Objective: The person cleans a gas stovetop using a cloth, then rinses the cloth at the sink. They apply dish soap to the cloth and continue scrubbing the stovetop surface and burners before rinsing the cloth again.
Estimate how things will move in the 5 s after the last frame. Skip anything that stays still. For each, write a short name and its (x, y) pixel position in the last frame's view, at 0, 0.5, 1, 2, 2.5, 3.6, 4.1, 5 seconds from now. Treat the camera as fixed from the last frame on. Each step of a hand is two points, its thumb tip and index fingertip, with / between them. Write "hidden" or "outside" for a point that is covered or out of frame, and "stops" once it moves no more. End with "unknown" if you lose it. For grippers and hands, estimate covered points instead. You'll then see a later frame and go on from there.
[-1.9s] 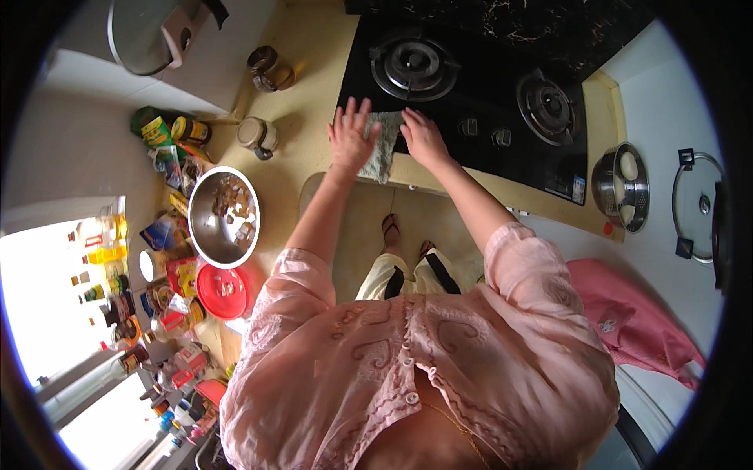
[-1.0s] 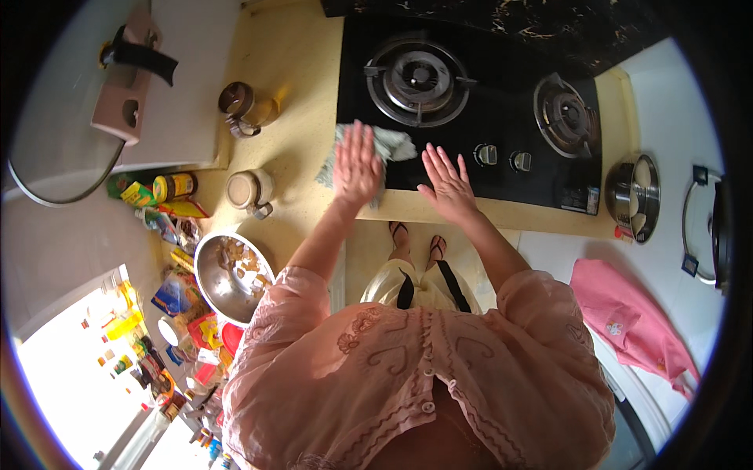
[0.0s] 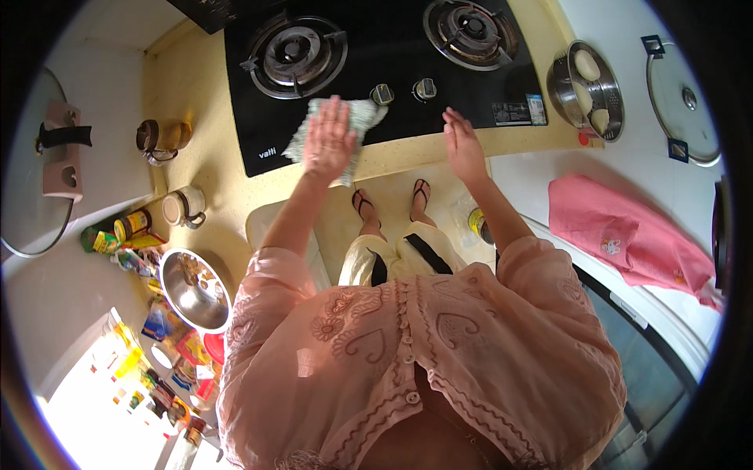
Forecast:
pale green cloth: (337, 132) (443, 127) (451, 110) (354, 140) (355, 74) (377, 1) (382, 23) (383, 18)
left hand: (354, 133)/(346, 105) (460, 139)/(466, 113) (460, 121)/(465, 97) (360, 149)/(356, 120) (363, 81)/(388, 60) (392, 12)/outside (395, 34)/(384, 13) (396, 31)/(398, 18)
right hand: (446, 128)/(446, 117) (501, 132)/(499, 119) (533, 138)/(528, 125) (460, 110)/(461, 88) (456, 114)/(460, 86) stops

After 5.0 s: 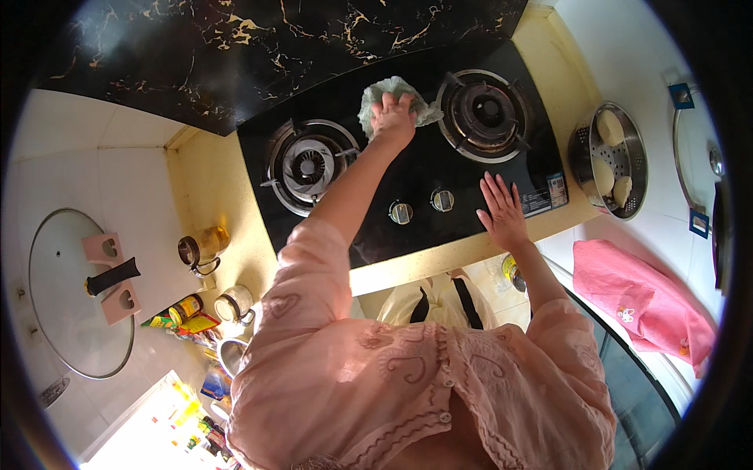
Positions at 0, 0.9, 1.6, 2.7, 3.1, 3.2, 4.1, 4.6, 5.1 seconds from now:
pale green cloth: (395, 103) (289, 114) (257, 169) (291, 230) (266, 227) (271, 230) (313, 260) (324, 236) (380, 183)
left hand: (410, 118)/(410, 100) (285, 122)/(290, 111) (262, 165)/(260, 158) (303, 236)/(295, 230) (277, 228)/(269, 226) (279, 234)/(269, 234) (325, 265)/(317, 261) (344, 246)/(338, 233) (381, 189)/(383, 178)

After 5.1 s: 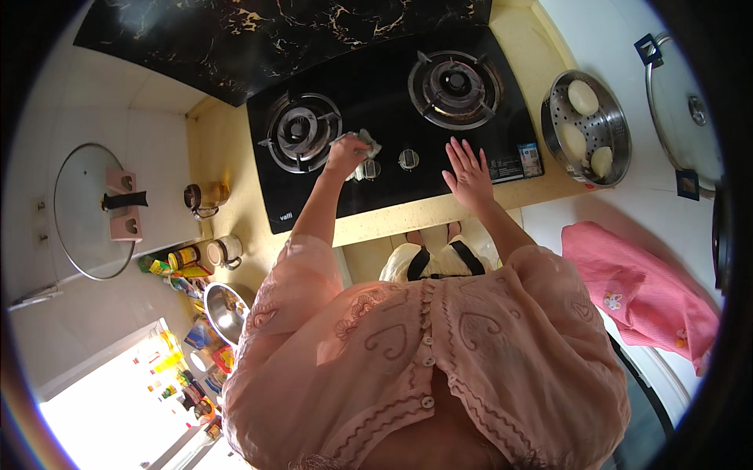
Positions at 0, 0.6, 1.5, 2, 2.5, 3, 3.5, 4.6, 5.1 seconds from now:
pale green cloth: (362, 150) (393, 112) (378, 62) (372, 67) (368, 72) (408, 58) (493, 64) (484, 137) (469, 149)
left hand: (363, 156)/(366, 146) (394, 122)/(403, 116) (379, 71)/(387, 64) (374, 80)/(383, 68) (373, 81)/(377, 73) (419, 55)/(418, 48) (496, 66)/(499, 61) (480, 154)/(488, 148) (459, 145)/(464, 134)
right hand: (447, 173)/(450, 145) (449, 177)/(451, 149) (448, 179)/(451, 151) (449, 179)/(451, 150) (448, 178)/(451, 149) (446, 180)/(450, 150) (444, 182)/(450, 152) (515, 203)/(513, 193) (510, 200)/(508, 190)

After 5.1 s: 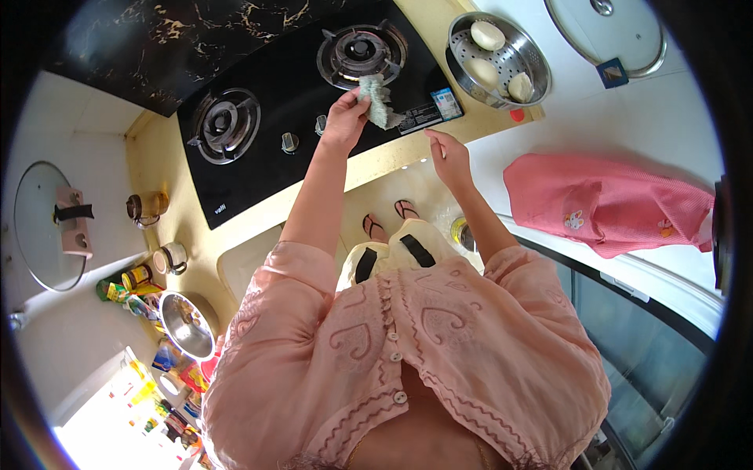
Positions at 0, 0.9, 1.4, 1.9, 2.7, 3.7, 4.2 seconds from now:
pale green cloth: (379, 102) (428, 101) (337, 138) (345, 143) (288, 163) (310, 118) (281, 105)
left hand: (368, 100)/(372, 90) (409, 139)/(407, 136) (358, 167)/(364, 163) (336, 186)/(341, 181) (278, 201)/(285, 198) stops
right hand: (432, 141)/(427, 133) (436, 109)/(430, 96) (350, 138)/(343, 133) (364, 137)/(349, 132) (306, 158)/(291, 153) (317, 113)/(308, 113) (278, 103)/(283, 98)

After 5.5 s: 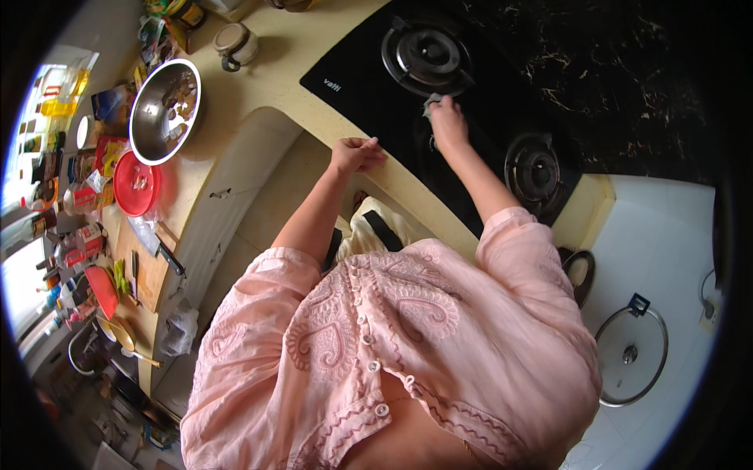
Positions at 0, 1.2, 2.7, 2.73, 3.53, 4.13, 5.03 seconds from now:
pale green cloth: (433, 106) (296, 92) (391, 145) (403, 145) (440, 185) (378, 147) (296, 76)
left hand: (374, 139)/(376, 150) (331, 153)/(338, 160) (342, 166)/(343, 173) (343, 168)/(344, 174) (344, 168)/(346, 175) (334, 167)/(336, 173) (265, 159)/(271, 165)
right hand: (430, 104)/(437, 104) (319, 91)/(298, 90) (415, 162)/(404, 138) (419, 164)/(409, 141) (442, 199)/(448, 182) (377, 160)/(384, 144) (298, 79)/(301, 72)

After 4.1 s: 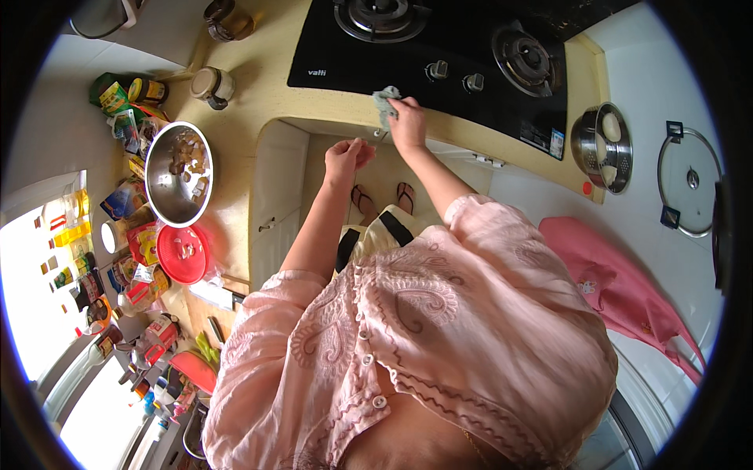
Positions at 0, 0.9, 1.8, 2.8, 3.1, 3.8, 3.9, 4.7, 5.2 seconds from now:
pale green cloth: (386, 105) (280, 86) (341, 86) (301, 98) (309, 95) (326, 82) (331, 81) (320, 129) (255, 319)
left hand: (358, 140)/(363, 145) (293, 166)/(302, 168) (305, 171)/(318, 161) (288, 131)/(297, 115) (293, 132)/(301, 117) (304, 107)/(308, 118) (304, 107)/(307, 118) (282, 178)/(290, 167) (267, 357)/(267, 350)
right hand: (392, 116)/(390, 100) (283, 87)/(282, 80) (345, 80)/(338, 75) (309, 97)/(303, 89) (311, 93)/(306, 86) (329, 80)/(322, 72) (336, 81)/(328, 71) (329, 127)/(313, 120) (257, 315)/(246, 315)

